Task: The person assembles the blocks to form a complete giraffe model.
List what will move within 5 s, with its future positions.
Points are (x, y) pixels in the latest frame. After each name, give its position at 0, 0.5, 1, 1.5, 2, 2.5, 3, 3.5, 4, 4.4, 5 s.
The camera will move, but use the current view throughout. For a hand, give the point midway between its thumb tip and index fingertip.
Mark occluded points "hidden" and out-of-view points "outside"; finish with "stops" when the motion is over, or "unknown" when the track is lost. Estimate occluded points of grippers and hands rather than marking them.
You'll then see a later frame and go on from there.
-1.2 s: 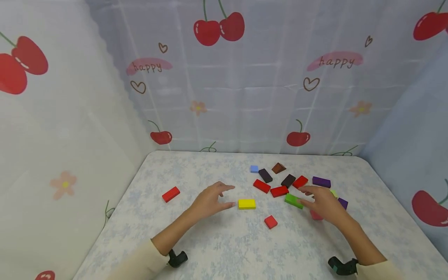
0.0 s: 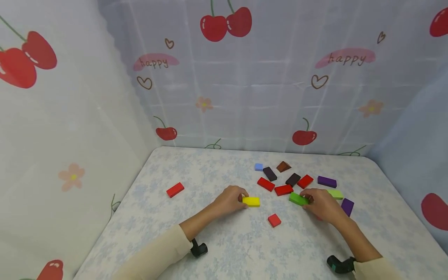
yellow rectangular block: (251, 201) (237, 204) (225, 206) stops
green rectangular block: (299, 199) (294, 199) (267, 207) (242, 220) (232, 223) (230, 223) (225, 217) stops
left hand: (250, 202) (236, 205) (224, 206) stops
right hand: (303, 203) (299, 202) (273, 210) (247, 223) (237, 226) (237, 228) (231, 223) (231, 220) (231, 220) (238, 209) (280, 184)

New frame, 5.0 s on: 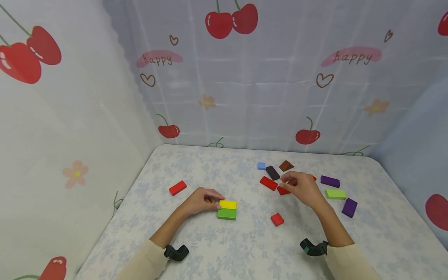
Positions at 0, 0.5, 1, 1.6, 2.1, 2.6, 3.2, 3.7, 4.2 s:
red rectangular block: (285, 191) (286, 189) (287, 190) (282, 190) (268, 192) (256, 203) (252, 209) (247, 207) (245, 206)
right hand: (283, 183) (289, 187) (289, 191) (286, 192) (273, 194) (260, 204) (257, 211) (252, 210) (250, 207)

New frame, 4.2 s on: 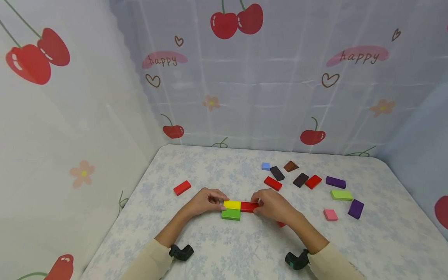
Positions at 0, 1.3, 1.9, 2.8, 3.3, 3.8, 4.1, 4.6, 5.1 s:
red rectangular block: (273, 184) (270, 188) (258, 215) (254, 222) (250, 216) stops
right hand: (255, 207) (275, 192) (265, 218) (260, 227) (256, 221) (256, 220) (256, 220) (279, 213) (314, 206)

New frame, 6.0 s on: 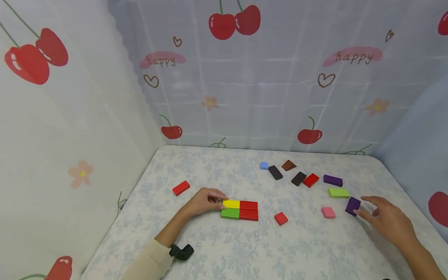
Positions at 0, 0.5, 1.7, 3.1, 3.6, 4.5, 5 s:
purple rectangular block: (353, 206) (352, 206) (294, 220) (242, 242) (242, 242) (225, 231) (224, 227)
right hand: (360, 205) (357, 209) (298, 227) (245, 249) (246, 250) (227, 238) (225, 233)

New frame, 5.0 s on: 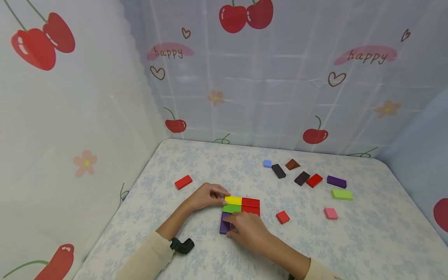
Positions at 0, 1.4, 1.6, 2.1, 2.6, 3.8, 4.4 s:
right hand: (227, 229) (266, 198) (285, 189) (329, 174) (355, 180) (343, 195) (341, 197)

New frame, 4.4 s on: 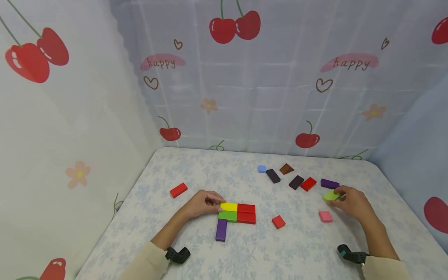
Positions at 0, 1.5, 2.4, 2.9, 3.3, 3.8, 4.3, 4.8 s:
light green rectangular block: (332, 195) (289, 192) (260, 233) (256, 241) (256, 242) (252, 234) stops
right hand: (335, 199) (293, 196) (262, 238) (259, 249) (260, 250) (256, 242) (256, 241) (270, 229)

